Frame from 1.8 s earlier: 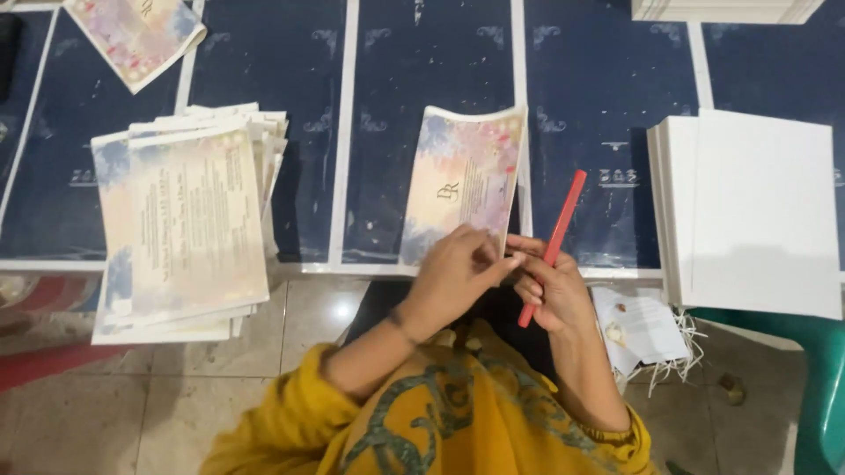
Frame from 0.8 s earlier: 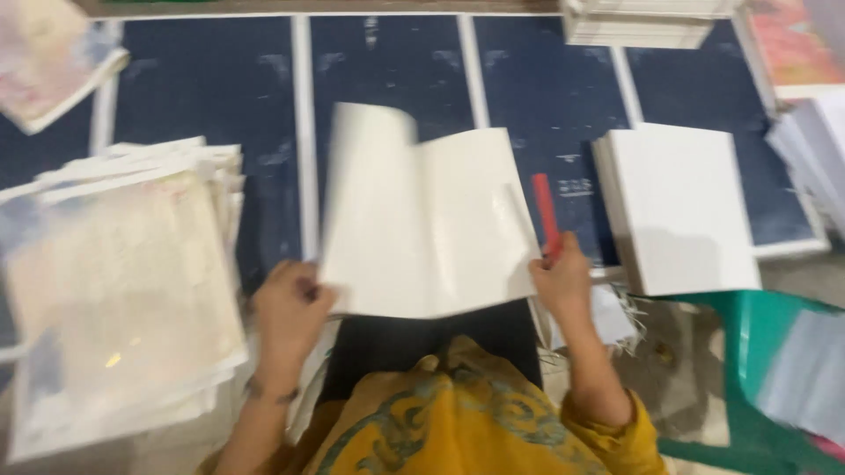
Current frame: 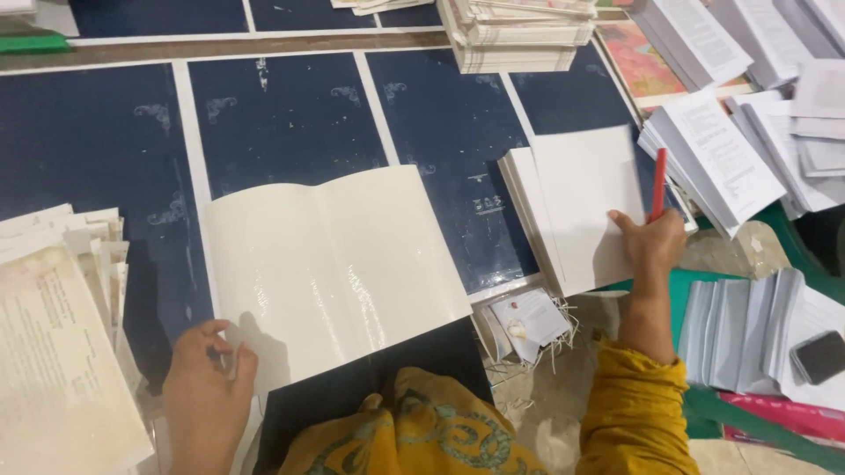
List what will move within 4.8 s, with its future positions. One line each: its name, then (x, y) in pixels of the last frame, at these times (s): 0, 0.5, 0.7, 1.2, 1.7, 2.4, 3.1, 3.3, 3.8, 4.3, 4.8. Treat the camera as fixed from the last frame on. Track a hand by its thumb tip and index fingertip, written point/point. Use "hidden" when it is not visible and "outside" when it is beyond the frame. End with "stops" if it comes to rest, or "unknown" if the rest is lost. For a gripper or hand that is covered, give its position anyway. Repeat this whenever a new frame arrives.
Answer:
red stick tool: (657, 198) (532, 222) (481, 221) (464, 219) (455, 217) (436, 230) (432, 262) (422, 274) (457, 221) (322, 225) (401, 228)
floral folded invitation card: (337, 270) (322, 259) (323, 257) (326, 256) (322, 262) (325, 270) (370, 245) (370, 246) (372, 246) (375, 259) (383, 250)
white insert board: (591, 208) (440, 217) (393, 234) (384, 237) (385, 240) (383, 245) hidden hidden hidden hidden hidden
left hand: (243, 346)/(227, 335) (358, 330)/(355, 299) (355, 326)/(352, 319) (354, 328)/(348, 312) (348, 333)/(343, 309) (319, 411)/(313, 367) (415, 304)/(392, 257) (415, 308)/(391, 262) (416, 310)/(396, 260) (432, 375)/(445, 330) (334, 302)/(309, 283)
right hand: (614, 211)/(654, 224) (487, 249)/(504, 243) (441, 250)/(457, 246) (432, 249)/(446, 240) (437, 257)/(449, 245) (432, 259)/(452, 255) (423, 303)/(428, 254) (428, 316)/(420, 269) (472, 240)/(463, 224) (327, 211)/(342, 232) (409, 242)/(410, 246)

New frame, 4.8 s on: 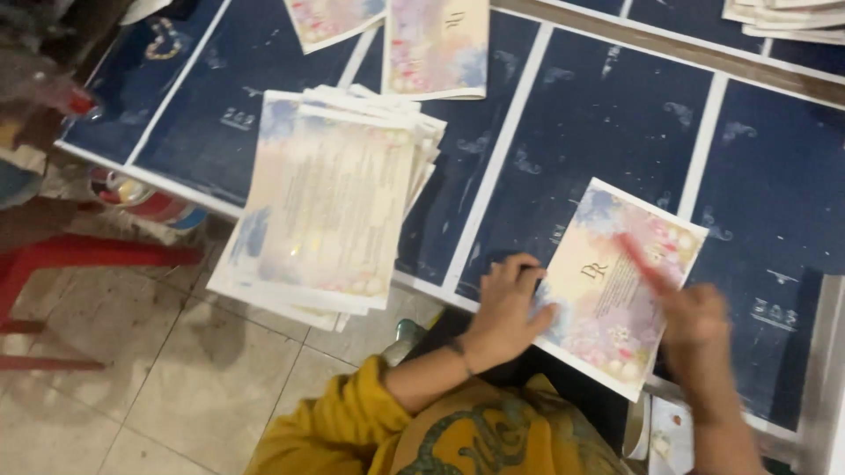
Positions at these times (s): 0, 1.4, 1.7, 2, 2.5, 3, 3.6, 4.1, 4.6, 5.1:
red stick tool: (654, 280) (730, 284) (730, 282) (776, 277) (794, 302) (753, 320) outside outside outside outside
floral folded invitation card: (618, 288) (312, 192) stops
floral folded invitation card: (437, 40) (453, 28) (522, 41) (678, 185) (699, 296) (587, 276) (590, 285) stops
white insert board: outside outside outside outside outside outside outside outside outside (839, 360)
left hand: (556, 306)/(542, 273) (396, 34)/(393, 28) (512, 20)/(506, 12) (673, 160)/(671, 159) (704, 313)/(707, 303) (466, 254)/(464, 245) (481, 255)/(473, 239) (495, 259)/(492, 245) (513, 270)/(513, 259) (585, 327)/(596, 314)
right hand: (652, 298)/(650, 302) (714, 304)/(707, 298) (712, 300)/(706, 299) (731, 265)/(730, 262) (730, 311)/(747, 306) (714, 338)/(736, 337) outside outside outside outside

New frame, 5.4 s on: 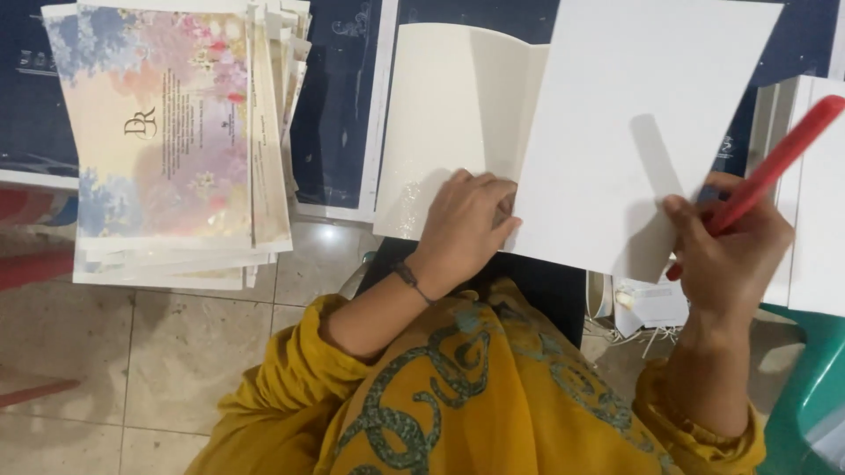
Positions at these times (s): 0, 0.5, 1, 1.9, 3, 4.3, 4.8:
red stick tool: (759, 182) (726, 177) (692, 160) (624, 154) (537, 44) (675, 132) (698, 142)
floral folded invitation card: (499, 139) (499, 136) (506, 141) (482, 130) (541, 149) (161, 98) (161, 98)
white insert board: (640, 139) (613, 141) (601, 150) (575, 151) hidden hidden hidden
left hand: (520, 222)/(516, 204) (512, 224)/(510, 200) (504, 221)/(514, 198) (495, 194)/(509, 152) (543, 292)/(574, 268) (38, 94)/(8, 59) outside
right hand: (668, 196)/(701, 187) (653, 188)/(678, 183) (632, 194)/(667, 198) (610, 186)/(622, 191) (537, 64)/(559, 83) (675, 150)/(651, 159) (682, 163)/(671, 158)

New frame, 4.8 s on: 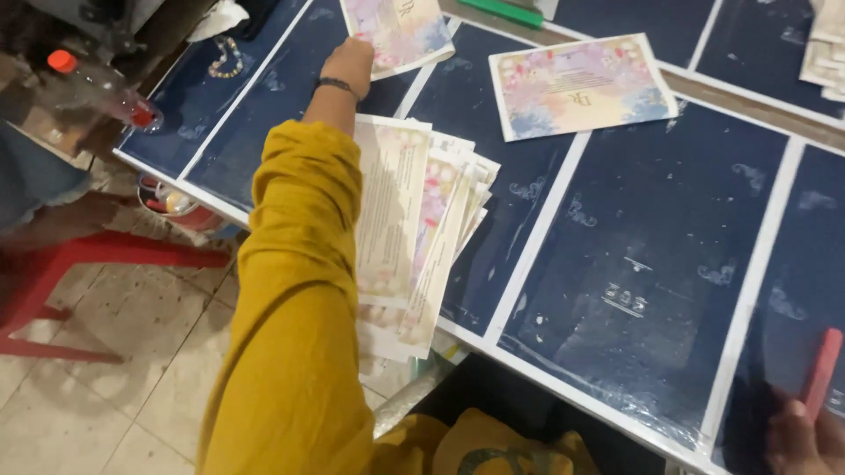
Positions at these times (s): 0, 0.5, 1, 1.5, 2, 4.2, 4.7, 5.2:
red stick tool: (816, 389) (807, 386) (802, 383) outside outside hidden hidden outside
floral folded invitation card: (399, 24) (395, 12) (400, 3) (646, 111) outside (634, 360) (644, 349) (601, 321)
white insert board: outside outside outside outside hidden hidden hidden (722, 368)
left hand: (355, 78)/(364, 63) (352, 66)/(364, 66) (352, 35)/(357, 31) (659, 87)/(667, 70) (813, 310)/(798, 308) (545, 344)/(546, 322) (671, 434)/(669, 396) (589, 405)/(598, 383)
right hand: (795, 404)/(781, 392) (786, 395)/(776, 390) (781, 392)/(765, 392) (778, 346)/(823, 330) outside unknown

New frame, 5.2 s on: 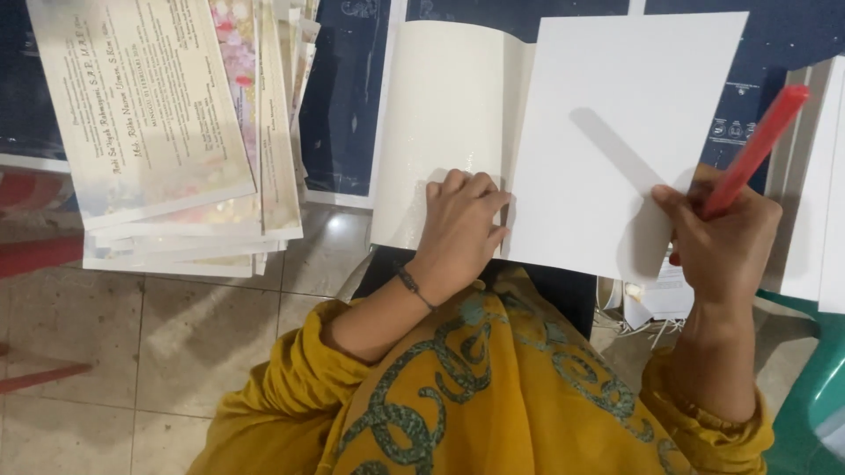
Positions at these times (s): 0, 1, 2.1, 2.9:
red stick tool: (742, 172) (661, 152) (636, 162) (671, 187)
floral folded invitation card: (495, 142) (500, 146) (556, 126) (555, 129)
white insert board: (621, 145) (577, 154) hidden hidden
left hand: (505, 232)/(508, 208) (496, 230)/(509, 201) (577, 202)/(570, 137) (594, 255)/(618, 210)
right hand: (658, 185)/(681, 206) (622, 190)/(657, 183) (598, 204)/(635, 157) (688, 195)/(676, 171)

